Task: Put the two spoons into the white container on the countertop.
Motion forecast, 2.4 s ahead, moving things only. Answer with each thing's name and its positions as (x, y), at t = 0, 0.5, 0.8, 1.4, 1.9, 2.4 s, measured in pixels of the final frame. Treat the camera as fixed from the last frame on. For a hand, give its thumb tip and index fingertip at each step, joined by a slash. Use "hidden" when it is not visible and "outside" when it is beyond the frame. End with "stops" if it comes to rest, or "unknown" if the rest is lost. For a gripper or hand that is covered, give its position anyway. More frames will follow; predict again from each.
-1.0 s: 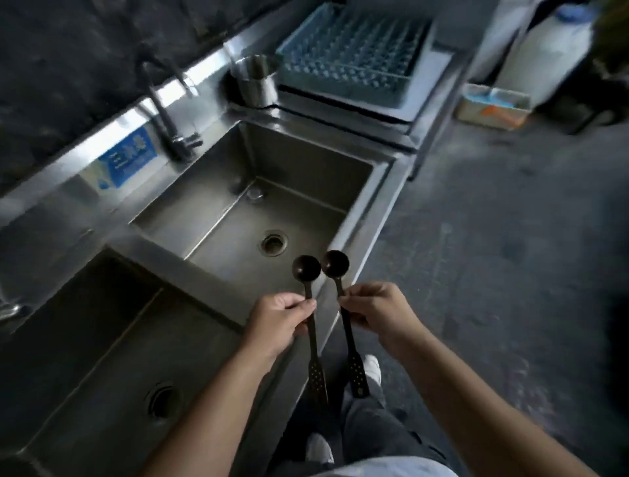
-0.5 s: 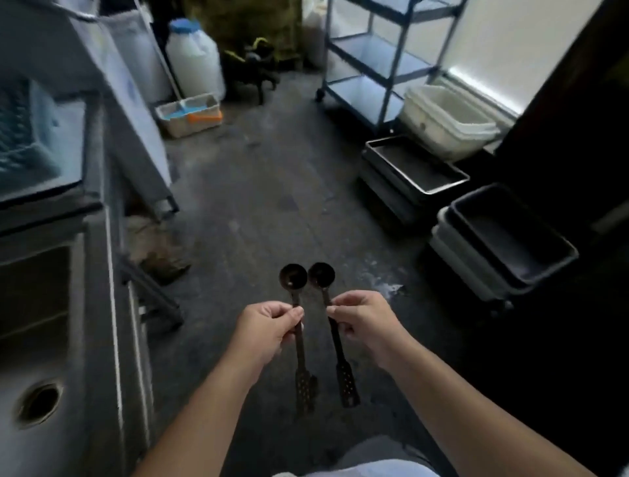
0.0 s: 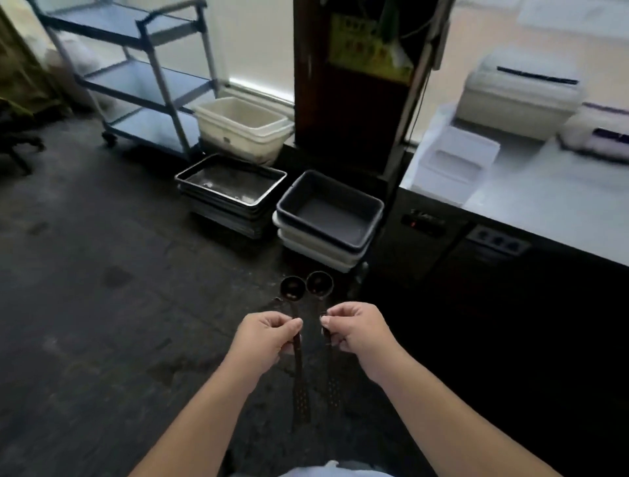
dark brown long-handled spoon: (298, 346) (360, 242) (380, 198) (449, 152) (447, 160) (442, 170)
dark brown long-handled spoon: (327, 340) (384, 254) (401, 207) (469, 160) (459, 164) (456, 176)
left hand: (301, 321)/(301, 333) (366, 231)/(366, 235) (390, 191)/(386, 192) (454, 145)/(455, 146) (448, 157)/(454, 158) (440, 165)/(443, 167)
right hand: (318, 320)/(318, 321) (384, 238)/(381, 241) (403, 195)/(400, 196) (468, 154)/(468, 150) (464, 160)/(458, 159) (462, 178)/(460, 173)

